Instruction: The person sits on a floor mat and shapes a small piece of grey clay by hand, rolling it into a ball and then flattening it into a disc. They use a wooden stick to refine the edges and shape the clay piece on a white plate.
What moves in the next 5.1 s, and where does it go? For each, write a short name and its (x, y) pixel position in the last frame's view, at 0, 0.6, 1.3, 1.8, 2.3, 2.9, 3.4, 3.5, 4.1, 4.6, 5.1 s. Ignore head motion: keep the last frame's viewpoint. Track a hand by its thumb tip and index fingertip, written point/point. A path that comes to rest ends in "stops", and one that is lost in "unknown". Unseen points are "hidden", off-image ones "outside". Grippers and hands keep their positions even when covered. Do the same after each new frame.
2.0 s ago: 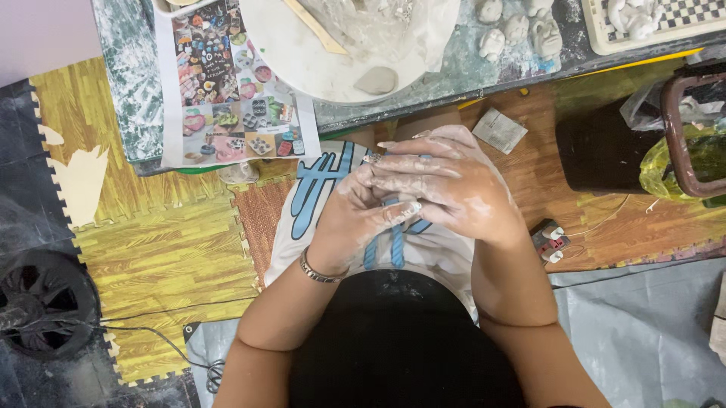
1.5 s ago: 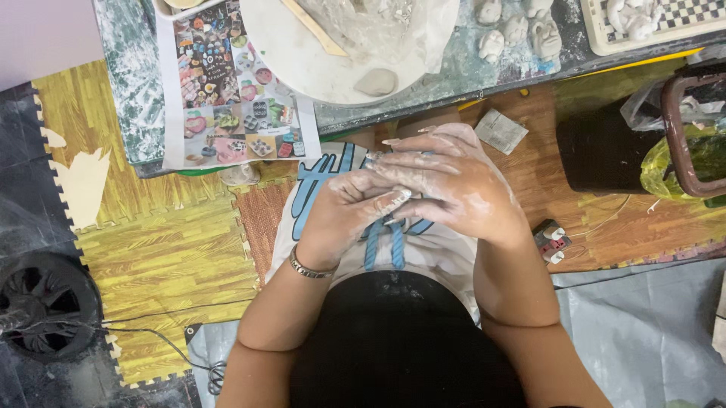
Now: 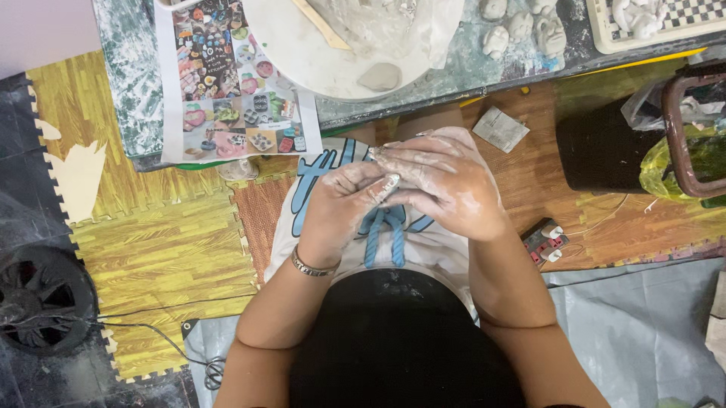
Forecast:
small grey clay ball: (392, 181) (393, 185) (358, 202) (366, 214) hidden hidden (379, 204) (376, 207) (416, 190) (409, 202) (404, 212)
left hand: (388, 184)/(394, 178) (379, 183)/(391, 182) (288, 132)/(353, 87) (288, 145)/(350, 87) (328, 176)/(374, 109) (325, 153)/(393, 105) (291, 160)/(365, 97) (281, 168)/(350, 96) (360, 168)/(394, 149) (401, 212)/(412, 202) (390, 212)/(402, 208)
right hand: (394, 200)/(385, 161) (386, 200)/(385, 164) (353, 222)/(342, 181) (409, 209)/(409, 115) (382, 201)/(394, 117) (423, 186)/(412, 97) (383, 224)/(380, 163) (373, 232)/(368, 178) (394, 213)/(394, 174) (396, 226)/(389, 191) (390, 229)/(390, 192)

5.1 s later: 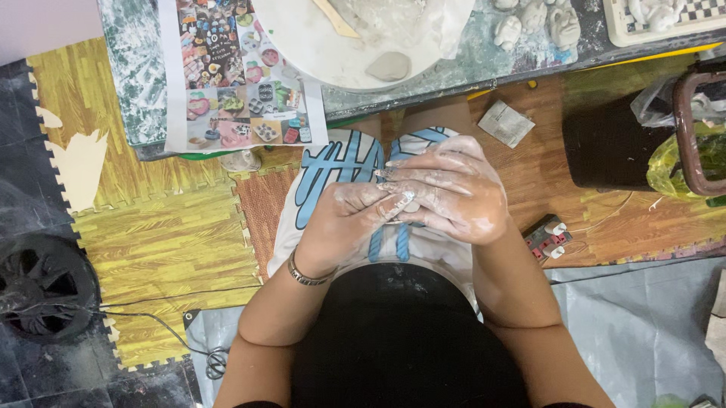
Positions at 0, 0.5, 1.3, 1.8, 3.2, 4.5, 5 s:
small grey clay ball: (411, 204) (401, 193) (394, 177) (390, 167) hidden hidden hidden
left hand: (396, 204)/(408, 200) (392, 197)/(398, 193) (406, 193)/(406, 191) (379, 163)/(387, 163) (364, 160)/(374, 154) (362, 158)/(372, 151) (357, 158)/(370, 153)
right hand: (397, 221)/(398, 183) (397, 222)/(394, 170) (397, 202)/(393, 166) (405, 161)/(410, 117) (389, 85)/(401, 50) (371, 89)/(387, 46) (374, 91)/(382, 53)

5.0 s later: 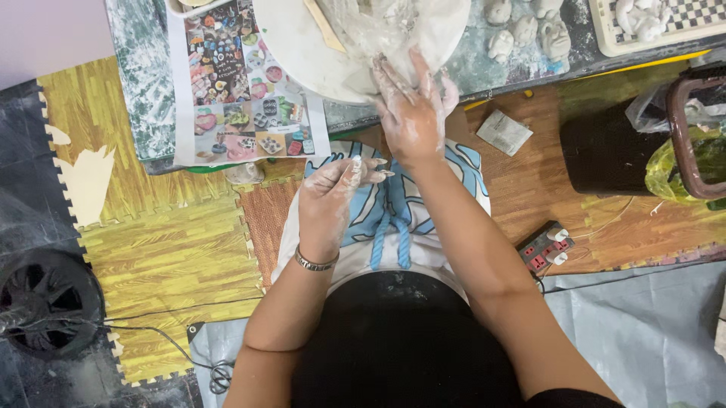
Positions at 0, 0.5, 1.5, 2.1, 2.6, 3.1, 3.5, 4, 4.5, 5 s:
small grey clay ball: hidden hidden (386, 183) (389, 184) (391, 186) (390, 188) (389, 190) (388, 193) (394, 197) (395, 194)
left hand: (355, 166)/(368, 162) (355, 165)/(368, 160) (371, 178)/(385, 183) (381, 188)/(390, 186) (378, 185)/(393, 186) (395, 192)/(399, 192) (385, 192)/(390, 187) (378, 192)/(385, 188) (384, 195)/(393, 197) (384, 200)/(390, 196)
right hand: (371, 103)/(378, 68) (371, 94)/(380, 58) (376, 203)/(374, 166) (381, 204)/(374, 167) (381, 203)/(382, 170) (388, 209)/(379, 159) (381, 210)/(366, 160) (383, 212)/(370, 173) (383, 219)/(379, 177) (390, 213)/(382, 176)

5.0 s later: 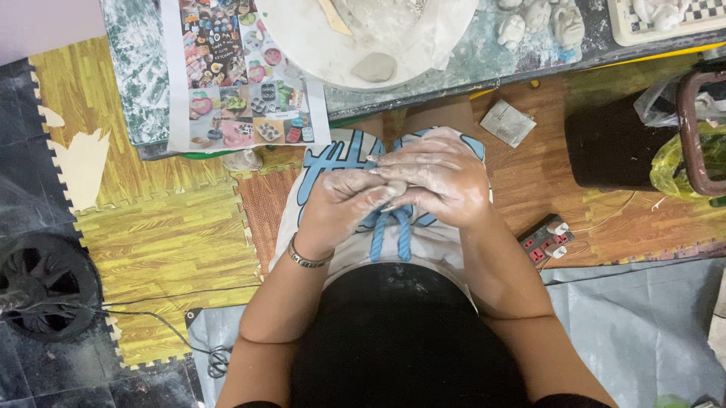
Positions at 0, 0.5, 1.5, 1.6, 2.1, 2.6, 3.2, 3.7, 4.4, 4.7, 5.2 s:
small grey clay ball: (396, 187) (387, 181) (392, 188) (398, 173) (391, 93) (392, 90) (390, 82) (389, 74) stops
left hand: (385, 192)/(391, 189) (374, 182)/(385, 183) (375, 181)/(388, 183) (354, 163)/(375, 166) (334, 146)/(343, 134) (337, 144)/(342, 136) (400, 146)/(382, 108) (399, 145)/(380, 106) (396, 153)/(385, 116) (394, 148)/(385, 115) (396, 145)/(384, 108)
right hand: (390, 207)/(383, 169) (383, 211)/(379, 148) (377, 206)/(383, 173) (376, 189)/(387, 159) (385, 131)/(387, 97) (387, 139)/(393, 101) (395, 125)/(400, 102) (417, 107)/(414, 91) (393, 140)/(395, 114) (398, 140)/(397, 116) (413, 132)/(421, 97)

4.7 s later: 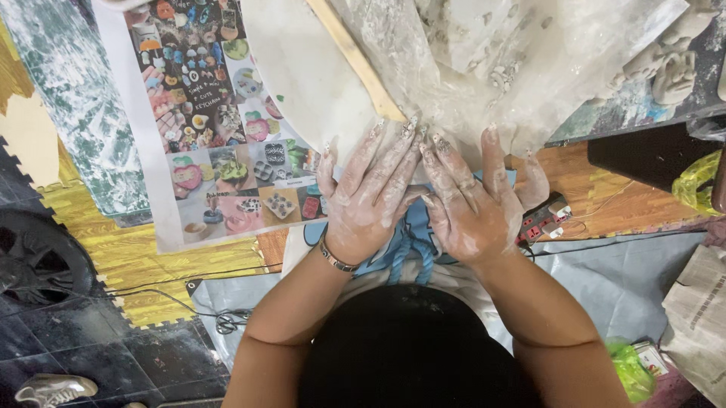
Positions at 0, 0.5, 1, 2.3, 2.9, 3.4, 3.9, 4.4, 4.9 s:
small grey clay ball: (452, 167) (452, 167) (452, 167) (452, 167) (452, 167) (444, 195) (437, 221) (431, 243) (426, 233)
flat oval grey clay piece: (440, 171) (440, 171) (440, 171) (440, 171) (440, 171) (458, 177) (445, 217) (429, 266) (427, 256)
left hand: (422, 186)/(414, 144) (426, 188)/(417, 141) (423, 186)/(416, 144) (426, 197)/(417, 151) (431, 219)/(399, 153) (425, 220)/(401, 145) (416, 241)/(421, 218) (418, 237)/(426, 235) (406, 230)/(428, 213)
right hand: (431, 188)/(432, 153) (460, 201)/(472, 136) (441, 184)/(441, 149) (431, 191)/(437, 154) (457, 201)/(458, 125) (446, 190)/(450, 136) (401, 257)/(400, 229) (407, 256)/(407, 210) (406, 249)/(414, 176)

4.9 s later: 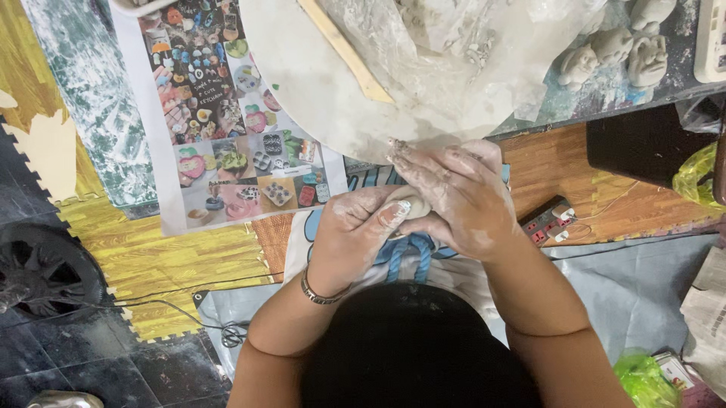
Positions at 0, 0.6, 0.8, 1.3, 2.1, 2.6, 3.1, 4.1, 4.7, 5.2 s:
small grey clay ball: (415, 206) (405, 202) (406, 201) (412, 203) (422, 205) (432, 198) (434, 197) (416, 223) (422, 222) (409, 222)
flat oval grey clay piece: (408, 205) (400, 201) (400, 200) (400, 202) (419, 205) (426, 197) (427, 195) (413, 222) (419, 223) (409, 219)
left hand: (398, 210)/(420, 197) (419, 213)/(421, 207) (417, 213)/(421, 204) (417, 215)/(424, 199) (402, 200)/(407, 190) (395, 196)/(418, 192) (403, 215)/(409, 196) (390, 218)/(407, 214) (393, 223)/(409, 217) (417, 234)/(411, 212)
right hand: (399, 230)/(404, 159) (400, 220)/(402, 172) (399, 221)/(403, 173) (395, 222)/(395, 178) (395, 234)/(414, 178) (404, 227)/(418, 169) (422, 215)/(414, 163) (404, 241)/(406, 204) (412, 257)/(404, 183) (402, 232)/(399, 190)

